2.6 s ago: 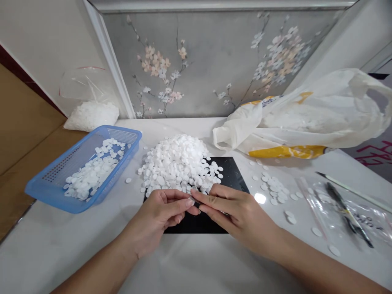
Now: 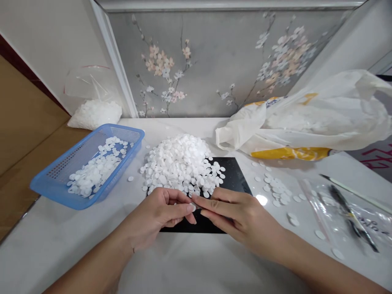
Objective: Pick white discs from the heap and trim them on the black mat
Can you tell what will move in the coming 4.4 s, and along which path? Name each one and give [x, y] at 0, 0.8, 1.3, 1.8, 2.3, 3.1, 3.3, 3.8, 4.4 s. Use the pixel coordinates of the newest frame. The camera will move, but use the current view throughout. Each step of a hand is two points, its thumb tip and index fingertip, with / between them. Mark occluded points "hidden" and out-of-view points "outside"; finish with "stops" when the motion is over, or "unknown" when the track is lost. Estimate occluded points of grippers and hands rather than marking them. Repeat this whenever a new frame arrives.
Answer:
metal thread snips: [201, 206] [211, 230] [210, 222] [222, 198] [227, 191] [231, 193] [230, 195] [221, 206] [222, 204]
small white disc: [192, 207] [181, 184] [185, 188] [189, 194] [196, 204] [197, 204] [198, 203] [200, 206] [201, 203]
left hand: [198, 206]/[195, 212] [185, 183]/[181, 189] [191, 189]/[188, 192] [193, 195]/[192, 197] [199, 203]/[201, 205] [200, 202]/[204, 202] [199, 201]/[204, 201] [203, 203]/[207, 206] [204, 202]/[200, 205]
right hand: [208, 210]/[192, 198] [206, 233]/[182, 223] [203, 227]/[202, 223] [212, 182]/[211, 191] [216, 192]/[218, 189] [213, 195]/[223, 195] [212, 195]/[223, 199] [204, 207]/[210, 211] [205, 206]/[211, 209]

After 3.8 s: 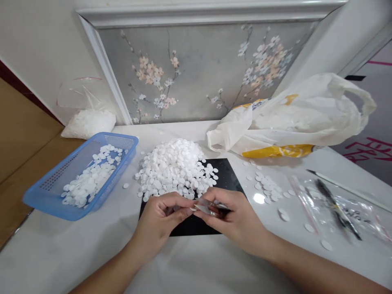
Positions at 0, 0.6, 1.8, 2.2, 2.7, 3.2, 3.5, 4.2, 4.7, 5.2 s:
metal thread snips: [213, 208] [214, 206] [186, 202] [225, 172] [215, 223] [264, 220] [231, 210] [212, 193] [213, 198] [224, 209]
small white disc: hidden hidden hidden hidden hidden hidden [191, 201] [192, 210] [197, 209] [196, 211]
left hand: [195, 206]/[199, 209] [196, 205]/[192, 208] [171, 193]/[175, 198] [115, 165]/[111, 191] [131, 170]/[134, 161] [189, 196]/[190, 200] [188, 200]/[192, 206] [193, 208]/[193, 208] [199, 209]/[196, 201] [198, 206]/[186, 205]
right hand: [196, 210]/[203, 214] [197, 209]/[204, 212] [168, 190]/[175, 213] [214, 174]/[208, 176] [212, 214]/[191, 206] [275, 224]/[248, 198] [223, 207]/[213, 204] [198, 198]/[202, 205] [200, 198]/[206, 208] [204, 210]/[192, 202]

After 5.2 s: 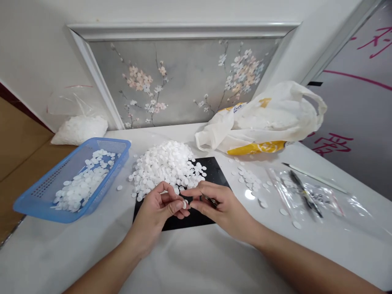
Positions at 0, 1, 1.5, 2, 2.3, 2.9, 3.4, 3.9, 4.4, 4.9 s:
metal thread snips: [208, 200] [197, 190] [190, 197] [190, 199] [190, 199] [190, 201] [189, 201] [188, 207] [196, 193] [218, 182]
small white disc: [184, 204] [182, 194] [181, 194] [181, 197] [182, 197] [181, 200] [178, 202] [180, 206] [181, 204] [181, 201]
left hand: [186, 199]/[176, 200] [184, 195]/[185, 198] [184, 194]/[187, 192] [185, 195]/[190, 197] [186, 195]/[190, 197] [184, 199]/[187, 201] [181, 201]/[185, 202] [184, 206]/[188, 209] [185, 204]/[188, 203] [185, 201]/[186, 206]
right hand: [192, 203]/[181, 197] [197, 193]/[187, 187] [197, 204]/[183, 184] [197, 206]/[183, 187] [197, 205]/[183, 187] [197, 206]/[181, 190] [199, 205]/[183, 190] [197, 210]/[180, 195] [201, 196]/[187, 186] unknown

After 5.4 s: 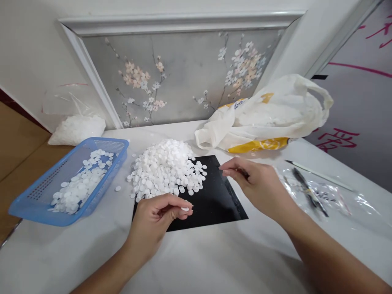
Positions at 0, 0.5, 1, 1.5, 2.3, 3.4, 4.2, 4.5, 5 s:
metal thread snips: [238, 171] [209, 200] [215, 192] hidden hidden [221, 196] [189, 198] [189, 201] [189, 203]
small white disc: hidden hidden [177, 205] [177, 205] hidden [185, 202] [179, 200] [181, 201] [183, 204]
left hand: [183, 205]/[191, 208] [189, 210]/[194, 216] [174, 208]/[174, 213] [164, 202]/[184, 194] [175, 203]/[177, 210] [186, 203]/[183, 207] [181, 197]/[182, 199] [185, 200]/[185, 201] [186, 200]/[189, 204]
right hand: [228, 167]/[224, 172] [190, 206]/[193, 203] [207, 194]/[203, 198] [241, 221]/[211, 204] [229, 207]/[205, 196] [203, 195]/[209, 217] [196, 204]/[182, 186] [196, 205]/[181, 191] [197, 207]/[181, 192]

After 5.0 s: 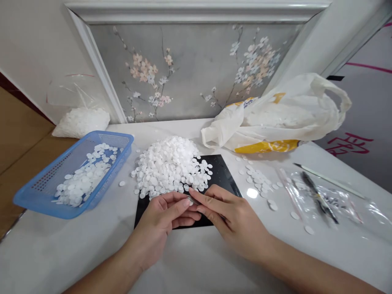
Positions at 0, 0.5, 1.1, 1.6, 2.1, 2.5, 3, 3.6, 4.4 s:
metal thread snips: [196, 201] [195, 201] [196, 202] [197, 203] [201, 195] [249, 162] [229, 177] [226, 186] [220, 193]
left hand: [193, 198]/[196, 202] [192, 197]/[192, 200] [193, 198]/[192, 201] [193, 199]/[193, 203] [191, 201]/[192, 202] [181, 197]/[183, 199] [178, 203]/[185, 206] [184, 201]/[187, 204] [194, 208]/[202, 199]
right hand: [204, 206]/[188, 190] [204, 206]/[187, 192] [205, 206]/[188, 192] [205, 207]/[187, 193] [208, 199]/[192, 189] [238, 160]/[234, 156] [222, 179]/[217, 181] [217, 184]/[214, 189] [225, 193]/[222, 195]

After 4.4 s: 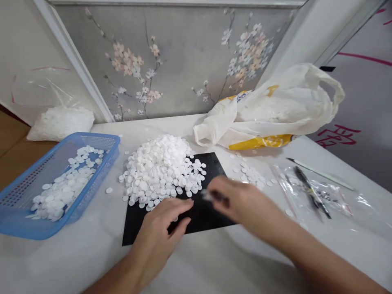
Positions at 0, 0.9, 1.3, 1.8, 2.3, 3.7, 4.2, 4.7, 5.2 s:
metal thread snips: [214, 197] [214, 203] [230, 194] [195, 208] hidden [234, 185] [259, 196] stops
left hand: [187, 216]/[195, 206] [197, 227]/[203, 206] [188, 224]/[195, 213] [177, 209]/[177, 182] [178, 221]/[176, 192] [179, 236]/[192, 201] [196, 217]/[198, 224] [194, 206]/[200, 201] [197, 210]/[200, 209]
right hand: [219, 196]/[216, 199] [231, 207]/[202, 192] [233, 203]/[208, 181] [205, 202]/[181, 183] [223, 205]/[197, 201] [230, 187]/[234, 188] [206, 199]/[209, 204] [205, 193]/[201, 195] [207, 188]/[202, 189]

